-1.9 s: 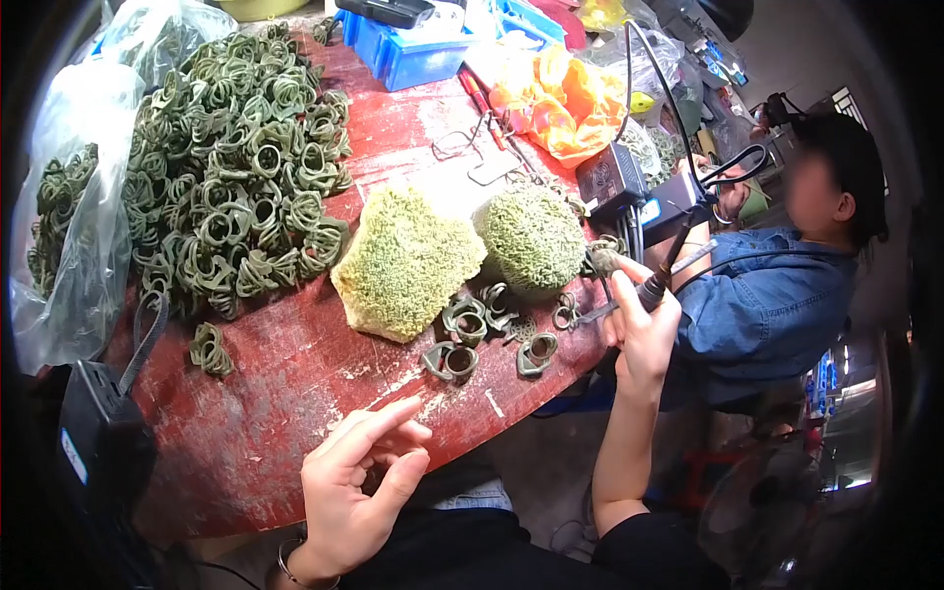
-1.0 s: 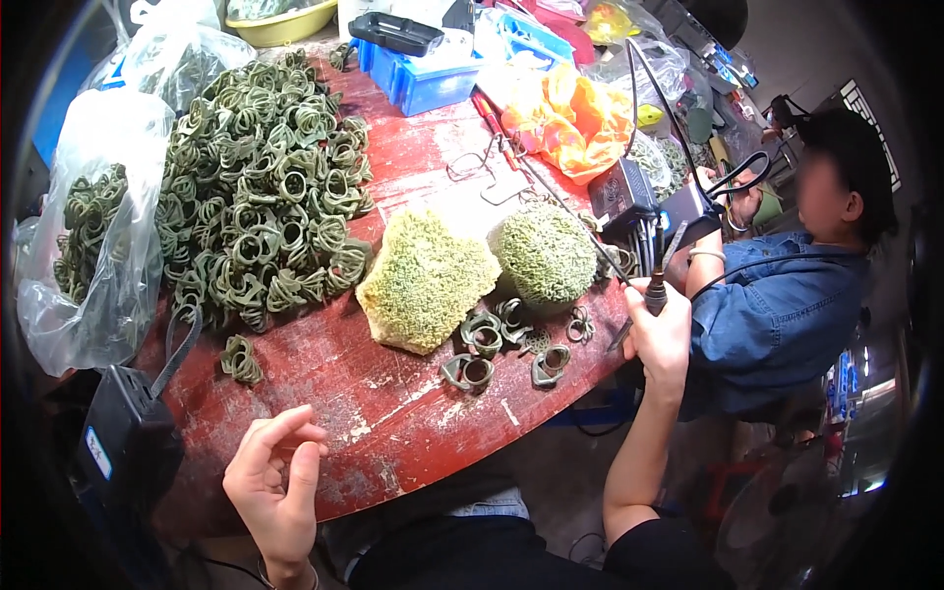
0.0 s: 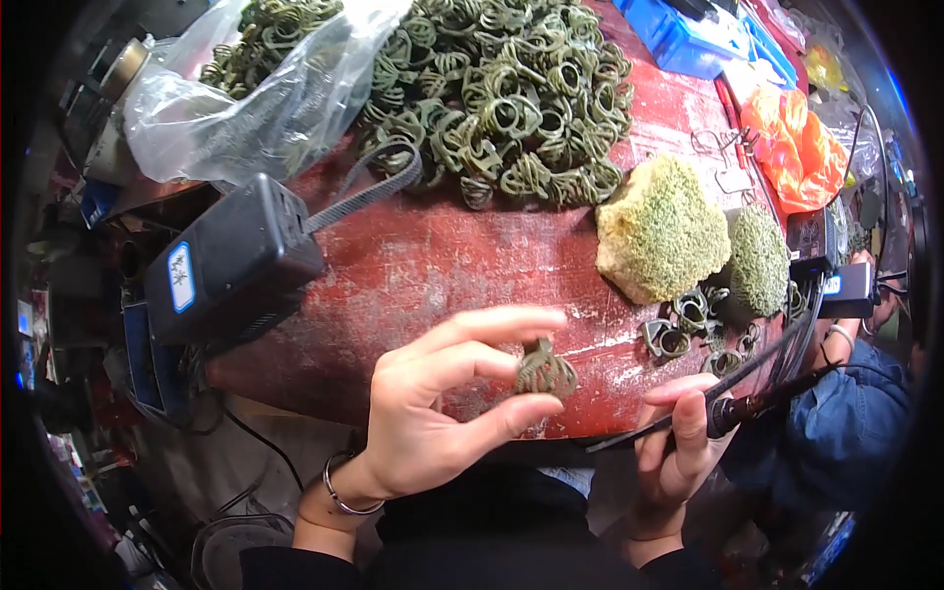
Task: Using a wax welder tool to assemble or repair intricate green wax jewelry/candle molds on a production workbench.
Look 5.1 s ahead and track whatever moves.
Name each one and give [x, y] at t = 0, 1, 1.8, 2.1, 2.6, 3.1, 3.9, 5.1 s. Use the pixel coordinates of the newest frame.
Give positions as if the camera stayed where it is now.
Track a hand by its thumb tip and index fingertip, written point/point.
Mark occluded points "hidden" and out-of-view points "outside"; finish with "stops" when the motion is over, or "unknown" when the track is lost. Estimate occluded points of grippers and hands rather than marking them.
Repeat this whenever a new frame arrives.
green wax ring mold: [544, 372] [571, 398] [549, 404] [546, 402] [567, 395] [586, 420] [606, 409] [655, 468]
wax welder pen: [745, 407] [747, 444] [733, 437] [731, 437] [733, 439] [735, 443] [738, 458] [782, 501]
long flat metal blade: [705, 397] [700, 420] [689, 414] [687, 414] [705, 412] [713, 416] [704, 430] [728, 485]
left hand: [548, 413]/[529, 383] [587, 456]/[545, 362] [586, 453]/[564, 360] [584, 455]/[560, 363] [586, 437]/[588, 366] [572, 419]/[572, 386] [574, 431]/[608, 383] [604, 501]/[607, 438]
right hand: [696, 396]/[654, 401] [712, 418]/[675, 403] [690, 419]/[668, 401] [681, 415]/[658, 403] [675, 409]/[658, 401] [678, 408]/[662, 400] [693, 433]/[662, 415] [771, 476]/[741, 476]

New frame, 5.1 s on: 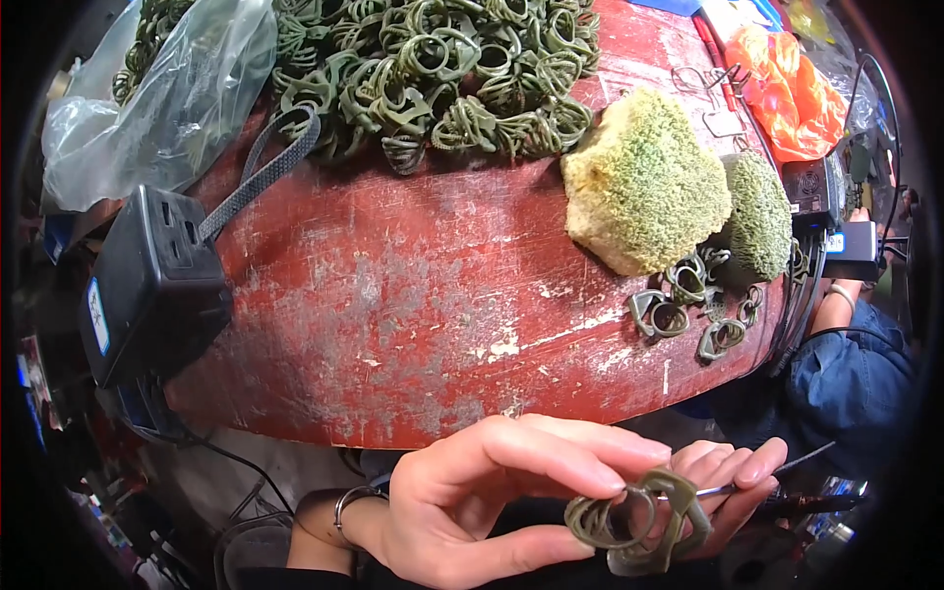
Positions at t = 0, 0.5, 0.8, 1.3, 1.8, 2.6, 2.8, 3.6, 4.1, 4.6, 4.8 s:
green wax ring mold: [639, 521] [623, 452] [622, 444] [621, 440] [620, 440] [599, 397] [586, 391] [564, 411] [551, 406] [545, 424] [541, 424]
wax welder pen: [789, 504] [754, 475] [753, 484] [755, 492] [753, 495] [714, 442] [696, 449] [680, 474] [716, 464] [698, 459] [685, 468]
long flat metal blade: [730, 485] [694, 448] [697, 452] [689, 451] [693, 456] [692, 402] [694, 404] [695, 406] [684, 434] [676, 419] [662, 429]
left hand: [579, 542]/[579, 472] [588, 493]/[574, 418] [584, 478]/[569, 406] [586, 476]/[571, 405] [580, 470]/[578, 401] [561, 419]/[576, 337] [569, 425]/[564, 329] [554, 415]/[579, 329] [535, 399]/[572, 350] [513, 363]/[558, 352] [521, 375]/[558, 359]
right hand: [778, 475]/[745, 475] [720, 455]/[691, 436] [714, 453]/[682, 438] [712, 469]/[691, 430] [715, 476]/[694, 435] [619, 433]/[623, 396] [596, 439]/[619, 400] [574, 464]/[584, 421] [617, 448]/[602, 420] [599, 448]/[582, 415] [582, 462]/[574, 424]

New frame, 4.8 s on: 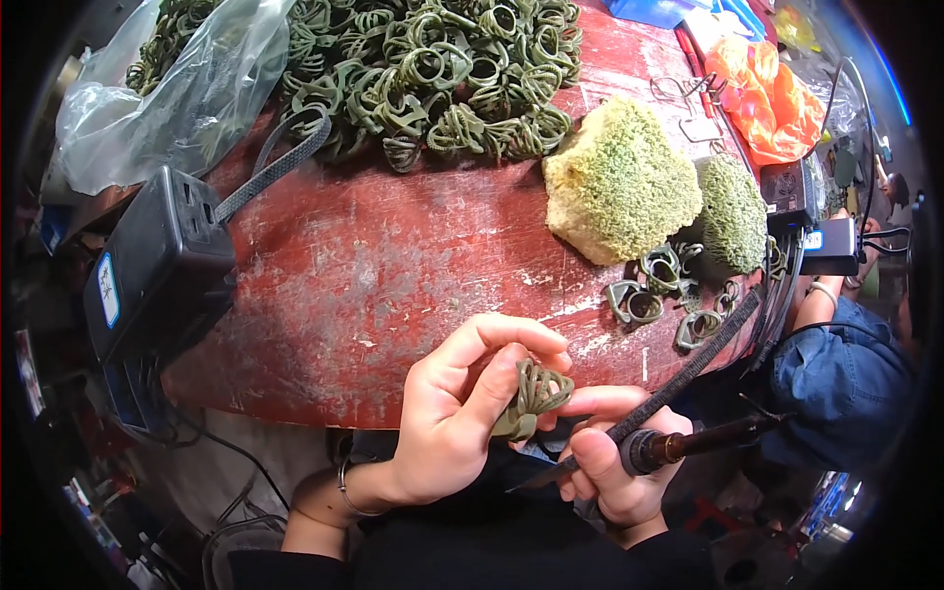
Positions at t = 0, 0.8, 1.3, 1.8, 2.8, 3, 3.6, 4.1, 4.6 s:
green wax ring mold: [533, 398] [561, 401] [552, 394] [538, 386] [542, 370] [543, 353] [550, 360] [551, 343] [536, 343]
wax welder pen: [673, 445] [675, 429] [670, 435] [669, 432] [769, 327] [765, 317] [736, 293] stops
long flat metal blade: [649, 407] [645, 397] [643, 398] [642, 391] [767, 398] [765, 391] [744, 363] stops
left hand: [514, 350]/[549, 338] [535, 378]/[565, 354] [552, 403]/[570, 348] [527, 385]/[560, 324] [530, 338]/[558, 324] [565, 378]/[562, 309] [569, 390]/[558, 320] [563, 378]/[554, 308] [542, 372]/[536, 305]
right hand: [572, 438]/[564, 403] [578, 423]/[562, 374] [576, 433]/[564, 371] [574, 429]/[562, 360] [742, 349]/[755, 333] [744, 342]/[760, 328] [727, 318]/[737, 317] [725, 317]/[728, 322] [721, 320]/[721, 324]

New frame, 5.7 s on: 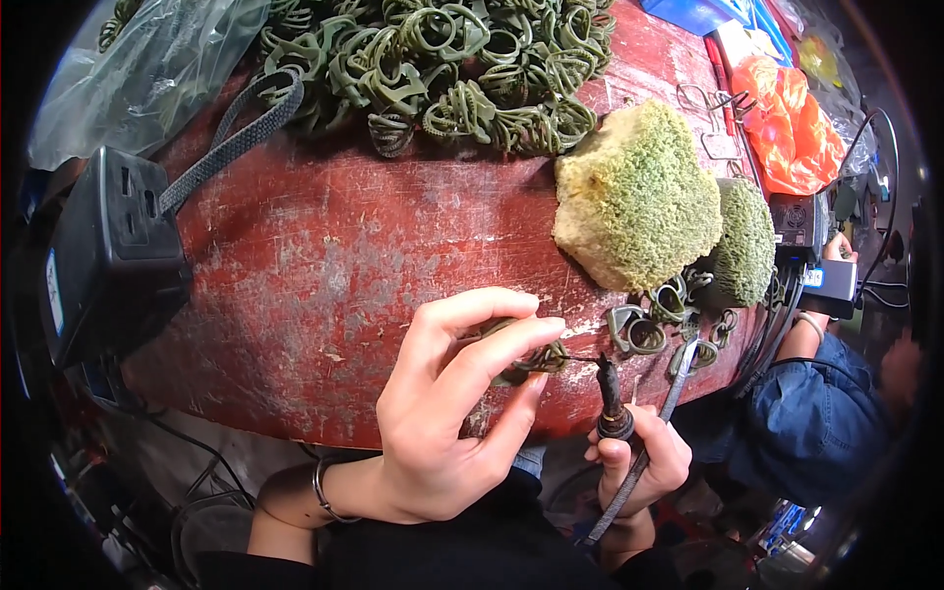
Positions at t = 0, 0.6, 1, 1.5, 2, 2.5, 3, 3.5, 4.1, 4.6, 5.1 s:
green wax ring mold: [528, 355] [516, 355] [510, 350] [502, 356] [519, 346] [526, 348] [524, 347] [523, 345] [520, 344] [520, 344] [506, 364]
wax welder pen: [614, 412] [659, 416] [729, 331] [734, 342] [611, 411] [613, 410] [612, 410] [613, 410] [612, 412] [701, 392] [725, 337]
long flat metal blade: [653, 442] [687, 444] [731, 400] [730, 403] [651, 440] [654, 438] [653, 437] [654, 436] [652, 436] [711, 437] [726, 406]
left hand: [523, 378]/[543, 330] [514, 376]/[541, 329] [503, 381]/[524, 320] [504, 379]/[524, 327] [508, 374]/[507, 292] [528, 370]/[522, 298] [516, 373]/[514, 298] [506, 373]/[509, 293] [505, 374]/[505, 291] [531, 365]/[521, 295] [533, 399]/[504, 306]
right hand: [597, 442]/[615, 408] [649, 437]/[662, 407] [711, 356]/[726, 360] [720, 362]/[722, 365] [594, 443]/[612, 408] [583, 438]/[611, 411] [583, 436]/[611, 411] [583, 438]/[611, 412] [581, 441]/[611, 412] [678, 413]/[683, 400] [703, 360]/[721, 366]

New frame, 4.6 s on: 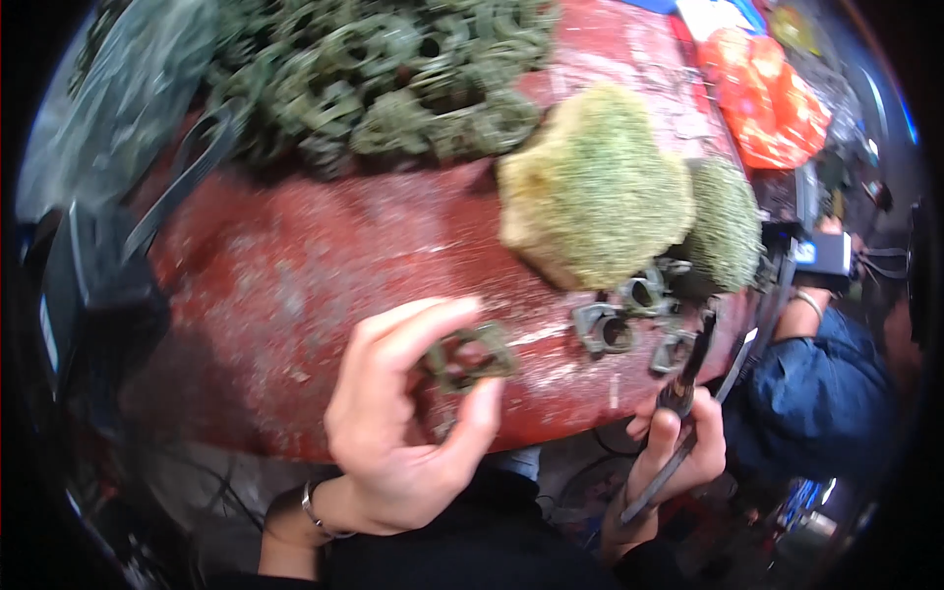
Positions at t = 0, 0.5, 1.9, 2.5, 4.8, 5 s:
green wax ring mold: [470, 357] [460, 377] [484, 384] [479, 382] hidden hidden
wax welder pen: [683, 385] [708, 322] [592, 408] [594, 409] [584, 417] [584, 418]
long flat metal blade: [698, 431] [716, 393] [638, 435] stops
left hand: [488, 376]/[462, 307] [496, 409]/[451, 319] [512, 413]/[464, 332] [516, 412]/[458, 328] unknown
right hand: [659, 410]/[666, 394] [686, 349]/[707, 353] [562, 439]/[594, 408] [562, 440]/[595, 408] [557, 449]/[584, 414] [555, 450]/[584, 415]

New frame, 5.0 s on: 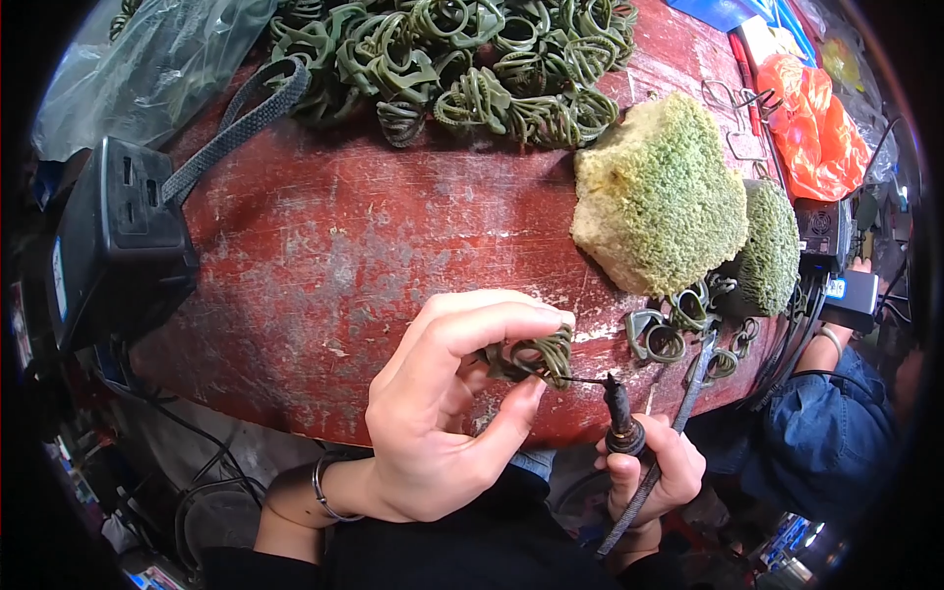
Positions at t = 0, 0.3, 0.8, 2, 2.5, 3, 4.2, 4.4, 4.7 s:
green wax ring mold: hidden [530, 355] hidden [555, 383] [577, 456] [571, 453] [572, 440] [573, 447] [556, 471]
wax welder pen: [622, 425] [623, 425] [624, 425] [669, 438] [682, 483] [686, 481] [678, 477] [673, 481] [668, 494]
long flat metal blade: [668, 447] [668, 447] [668, 446] [683, 462] [665, 478] [662, 481] [652, 473] [647, 474] [638, 477]
right hand: [591, 454]/[622, 422] [592, 454]/[623, 422] [593, 454]/[623, 422] [642, 477]/[639, 428] [568, 486]/[595, 455] [583, 486]/[598, 453] [565, 489]/[585, 462] [565, 486]/[581, 460] [557, 487]/[576, 465]

